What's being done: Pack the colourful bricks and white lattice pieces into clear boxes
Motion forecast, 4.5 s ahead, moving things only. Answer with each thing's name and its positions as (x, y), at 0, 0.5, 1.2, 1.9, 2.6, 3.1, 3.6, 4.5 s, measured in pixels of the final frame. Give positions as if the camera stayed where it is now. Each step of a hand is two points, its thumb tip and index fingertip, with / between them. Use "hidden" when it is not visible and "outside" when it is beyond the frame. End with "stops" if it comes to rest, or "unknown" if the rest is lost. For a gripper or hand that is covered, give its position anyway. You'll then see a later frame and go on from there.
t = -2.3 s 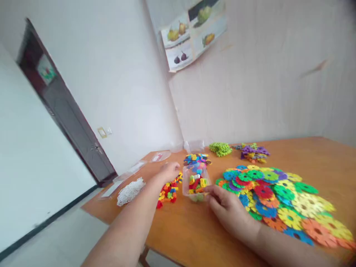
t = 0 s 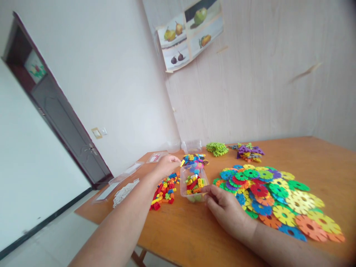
left hand: (179, 163)/(180, 165) (170, 174)/(170, 175) (171, 171)/(168, 175) (165, 176)/(166, 176) (149, 194)/(149, 191) (146, 192)/(147, 185) stops
right hand: (206, 198)/(201, 198) (206, 198)/(200, 196) (206, 197)/(201, 197) (207, 198)/(202, 196) (209, 193)/(206, 192) (208, 196)/(205, 194) (209, 197)/(206, 191) (205, 211)/(199, 199)

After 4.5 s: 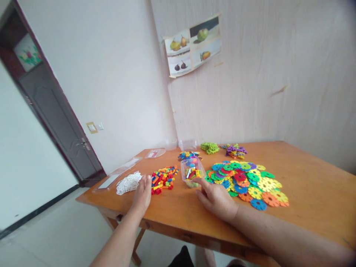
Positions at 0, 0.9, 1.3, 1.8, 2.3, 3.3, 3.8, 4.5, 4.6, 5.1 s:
left hand: (149, 177)/(149, 175) (152, 178)/(148, 176) (151, 178)/(148, 176) (152, 178)/(150, 176) (154, 182)/(153, 178) (171, 184)/(171, 185) (169, 167)/(170, 165) (173, 180)/(169, 183) (173, 180)/(169, 182) (174, 166)/(173, 165)
right hand: (200, 191)/(195, 183) (200, 185)/(202, 188) (202, 183)/(202, 178) (200, 183)/(201, 184) (198, 186)/(192, 182) stops

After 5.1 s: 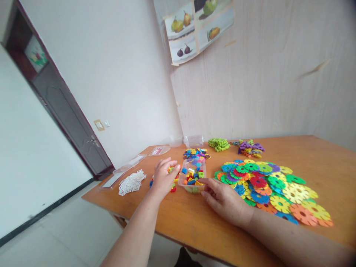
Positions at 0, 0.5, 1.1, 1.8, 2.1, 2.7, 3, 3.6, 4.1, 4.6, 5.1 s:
left hand: (176, 167)/(176, 165) (171, 190)/(173, 189) (176, 187)/(177, 189) (171, 182)/(175, 181) (170, 193)/(174, 192) (175, 174)/(177, 173) (176, 172)/(180, 170) (166, 193)/(169, 192) (169, 192)/(170, 193) (180, 169)/(182, 167) (156, 185)/(157, 184)

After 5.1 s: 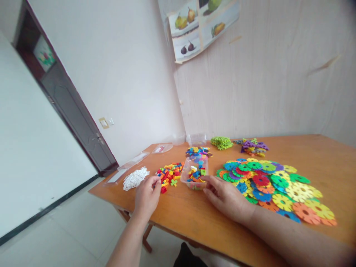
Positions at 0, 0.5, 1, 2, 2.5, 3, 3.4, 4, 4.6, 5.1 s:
left hand: (159, 181)/(161, 180) (165, 190)/(165, 189) (166, 190)/(166, 190) (161, 188)/(164, 184) (161, 188)/(163, 187) (180, 173)/(182, 173) (176, 172)/(179, 169) (172, 187)/(178, 184) (181, 169)/(184, 166) (172, 180)/(176, 178)
right hand: (208, 190)/(201, 181) (208, 190)/(201, 181) (208, 190)/(201, 180) (208, 191)/(201, 181) (208, 190)/(200, 180) (208, 190)/(201, 182) (208, 190)/(201, 181) (207, 189)/(202, 183) (207, 189)/(202, 183) (208, 186)/(208, 188)

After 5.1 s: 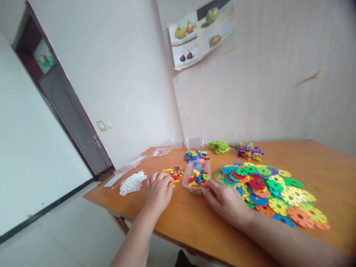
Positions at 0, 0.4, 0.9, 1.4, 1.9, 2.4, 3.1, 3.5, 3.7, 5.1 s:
left hand: (170, 184)/(174, 183) (172, 188)/(176, 188) (173, 190)/(176, 189) (177, 170)/(179, 169) (174, 180)/(179, 178) (175, 181)/(177, 182) (176, 167)/(178, 166) (178, 177)/(175, 176) (177, 178)/(176, 178) (172, 177)/(179, 173)

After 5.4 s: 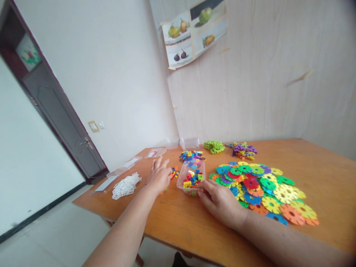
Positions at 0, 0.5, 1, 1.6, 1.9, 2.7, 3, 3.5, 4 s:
left hand: (169, 176)/(171, 176) (175, 159)/(177, 158) (168, 176)/(171, 172) (177, 160)/(179, 158) (165, 173)/(170, 171) (174, 164)/(175, 165) (171, 166)/(173, 167) (170, 174)/(171, 176) (184, 162)/(183, 158)

